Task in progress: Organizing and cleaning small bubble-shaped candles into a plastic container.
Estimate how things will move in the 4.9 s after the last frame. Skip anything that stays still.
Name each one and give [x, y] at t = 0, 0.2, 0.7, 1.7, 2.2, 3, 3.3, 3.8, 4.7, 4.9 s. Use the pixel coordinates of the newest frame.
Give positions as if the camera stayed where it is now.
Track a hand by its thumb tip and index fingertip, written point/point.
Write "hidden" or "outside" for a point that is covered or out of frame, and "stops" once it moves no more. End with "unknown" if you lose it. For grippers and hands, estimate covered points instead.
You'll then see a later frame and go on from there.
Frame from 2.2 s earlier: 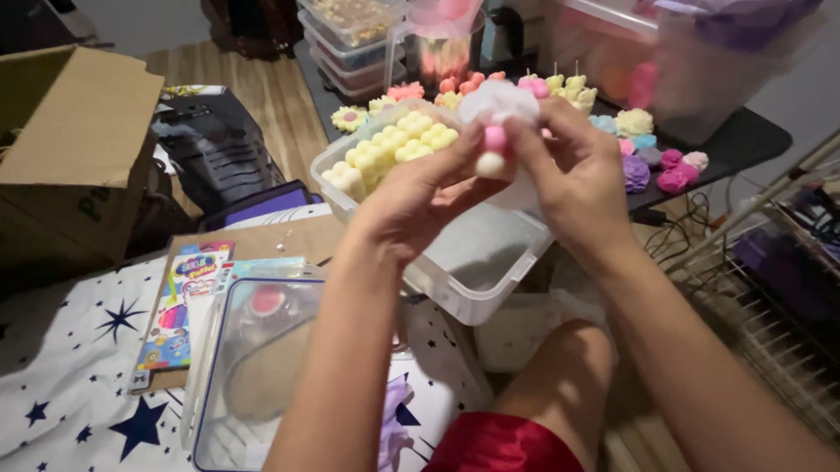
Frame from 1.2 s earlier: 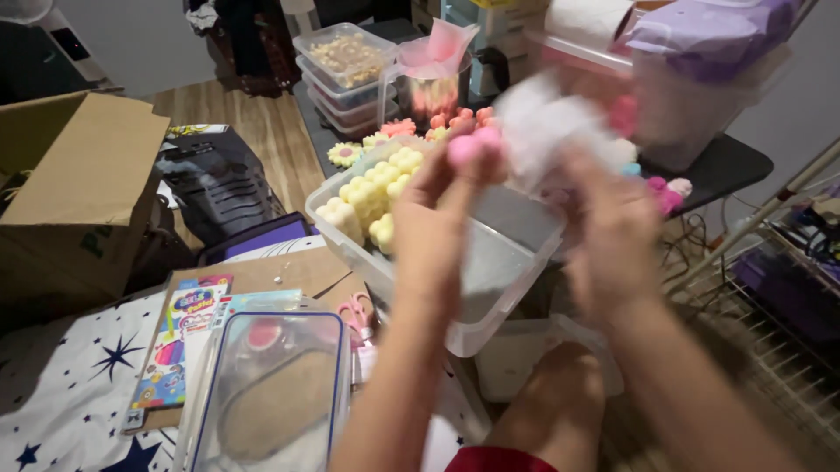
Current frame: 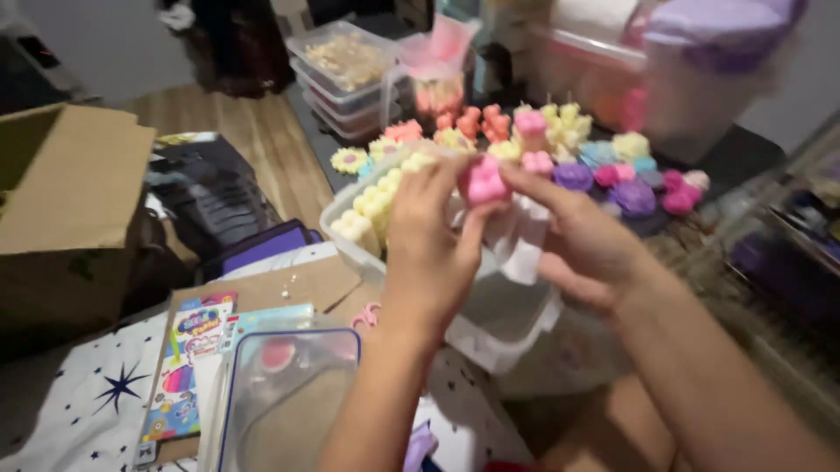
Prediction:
white wipe: [522, 239] [515, 224] [467, 211] [502, 202] [585, 187] [583, 200] [587, 195] [509, 153] [561, 132] [474, 168]
pink and cream bubble candle: [484, 182] [471, 168] [422, 182] [393, 167] [442, 216] [394, 209] stops
yellow bubble candle: [504, 153] [504, 153] [504, 153] [504, 153] [504, 153] [504, 153] [504, 153] [497, 154] [461, 207] [480, 211]
left hand: [493, 211]/[478, 162] [474, 209]/[459, 157] [436, 216]/[419, 173] [412, 195]/[396, 162] [456, 218]/[437, 194] [405, 228]/[381, 189] [401, 221]/[380, 196] [404, 238]/[368, 174] [474, 213]/[459, 186] [463, 185]/[478, 181]
right hand: [511, 172]/[483, 185] [491, 174]/[472, 188] [445, 192]/[430, 208] [499, 170]/[495, 181] [593, 153]/[587, 155] [594, 168]/[583, 171] [596, 162]/[588, 166] [511, 169]/[498, 140] [541, 121]/[548, 95] [489, 178]/[483, 151]

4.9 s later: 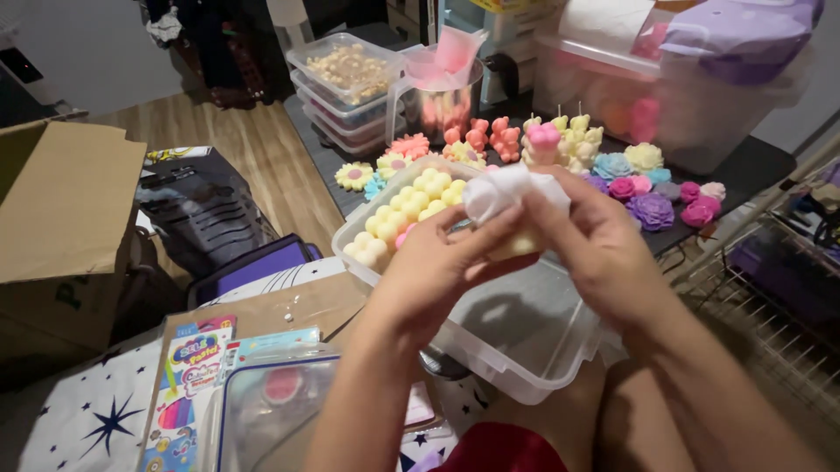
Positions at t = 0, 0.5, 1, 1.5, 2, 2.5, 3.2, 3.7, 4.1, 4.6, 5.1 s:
white wipe: [512, 194] [535, 235] [532, 283] [548, 242] [539, 263] [580, 127] [533, 192] [553, 126] [567, 214] [568, 252] [561, 235]
yellow bubble candle: [520, 241] [485, 168] [493, 228] [425, 285] hidden hidden hidden hidden [404, 281] stops
pink and cream bubble candle: [542, 139] [542, 139] [542, 139] [542, 139] [542, 139] [539, 133] [489, 201] [503, 211] [565, 254] [551, 201] [516, 217]
left hand: [505, 216]/[511, 205] [510, 187]/[485, 139] [502, 260]/[493, 196] [405, 279]/[381, 240] [420, 246]/[360, 187] [443, 261]/[364, 165] [496, 208]/[476, 197] [535, 237]/[516, 226] [582, 261]/[599, 259] [564, 233]/[531, 177] [523, 244]/[502, 193]
right hand: [532, 206]/[520, 173] [563, 184]/[523, 181] [510, 225]/[501, 236] [534, 209]/[532, 225] [521, 230]/[527, 250] [545, 136]/[559, 107] [493, 232]/[494, 187] [564, 155]/[565, 122] [596, 246]/[602, 220] [590, 190]/[550, 189] [548, 193]/[521, 206]

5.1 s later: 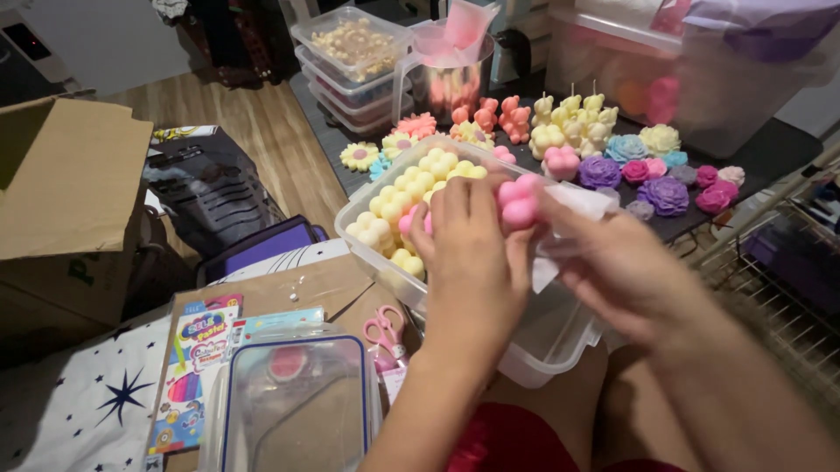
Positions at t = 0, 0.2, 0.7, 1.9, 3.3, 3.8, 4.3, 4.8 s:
white wipe: [567, 223] [542, 227] [562, 232] [509, 147] [487, 254] [492, 247] [514, 218] [520, 246]
pink and cream bubble candle: [520, 203] [495, 218] [397, 251] [405, 252] stops
yellow and blue bubble candle: [442, 207] [442, 207] [442, 207] [469, 170] [438, 289] stops
yellow and red bubble candle: [467, 173] [467, 173] [467, 173] [467, 173] [467, 173] [467, 173] [462, 198] [465, 209]
left hand: [527, 232]/[507, 179] [500, 247]/[476, 198] [406, 262]/[361, 236] [428, 261]/[385, 227] [424, 270]/[408, 189] [436, 254]/[362, 199] [446, 279]/[369, 180] [453, 273]/[358, 188]
right hand: [553, 180]/[527, 194] [506, 207]/[500, 223] [555, 177]/[546, 200] [484, 200]/[474, 138] [461, 256]/[457, 227] [464, 234]/[470, 209] [465, 206]/[466, 173] [469, 227]/[479, 156]

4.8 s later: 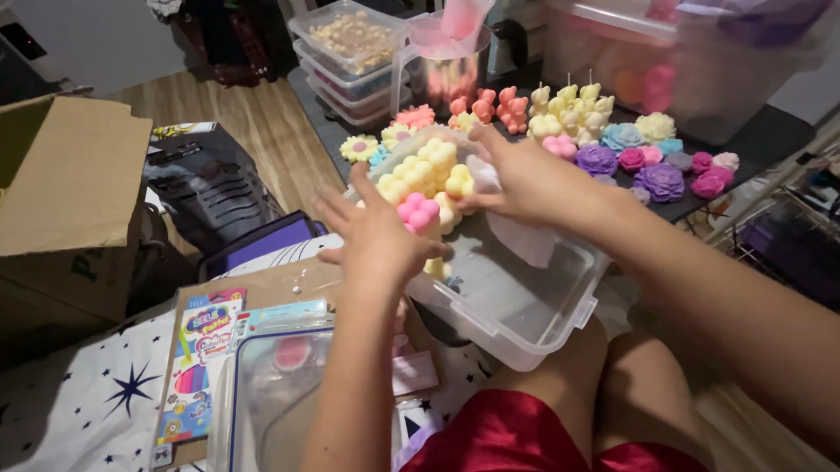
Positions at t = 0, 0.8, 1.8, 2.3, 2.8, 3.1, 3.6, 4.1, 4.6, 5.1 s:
white wipe: [514, 223] [504, 237] [500, 262] [498, 257] [535, 203] [668, 155] [665, 151] [543, 138] [610, 142] [586, 166]
yellow and red bubble candle: [458, 182] [457, 220] [450, 245] [456, 243] [458, 247] [458, 247] [458, 247] [458, 247] hidden hidden
light pink bubble candle: [499, 143] [499, 143] [499, 143] [499, 143] [499, 143] [499, 143] [508, 127] [536, 144] [618, 190] [541, 160]
left hand: [449, 251]/[355, 169] [454, 252]/[355, 163] [433, 253]/[352, 170] [430, 237]/[356, 177] [434, 224]/[354, 161] [503, 136]/[487, 104] [512, 130]/[499, 100] [536, 170]/[549, 172] [587, 191]/[577, 175] [535, 178]/[494, 130]
right hand: [464, 205]/[474, 135] [465, 237]/[480, 190] [464, 271]/[475, 243] [463, 249]/[487, 234] [518, 188]/[509, 173] [678, 93]/[660, 113] [681, 120]/[675, 110] [575, 141]/[544, 121] [652, 119]/[605, 131] [578, 135]/[557, 145]

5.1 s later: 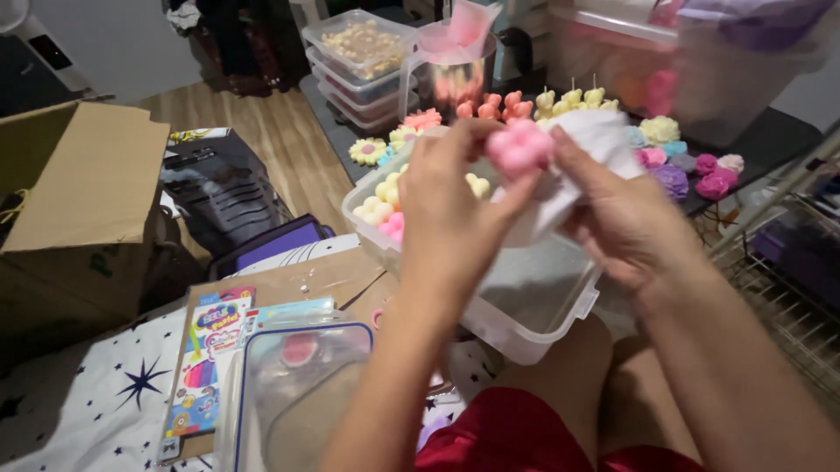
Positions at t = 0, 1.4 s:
white wipe: [580, 164] [607, 84]
left hand: [528, 174]/[488, 128] [530, 188]/[466, 141]
right hand: [571, 134]/[552, 144] [553, 141]/[580, 130]

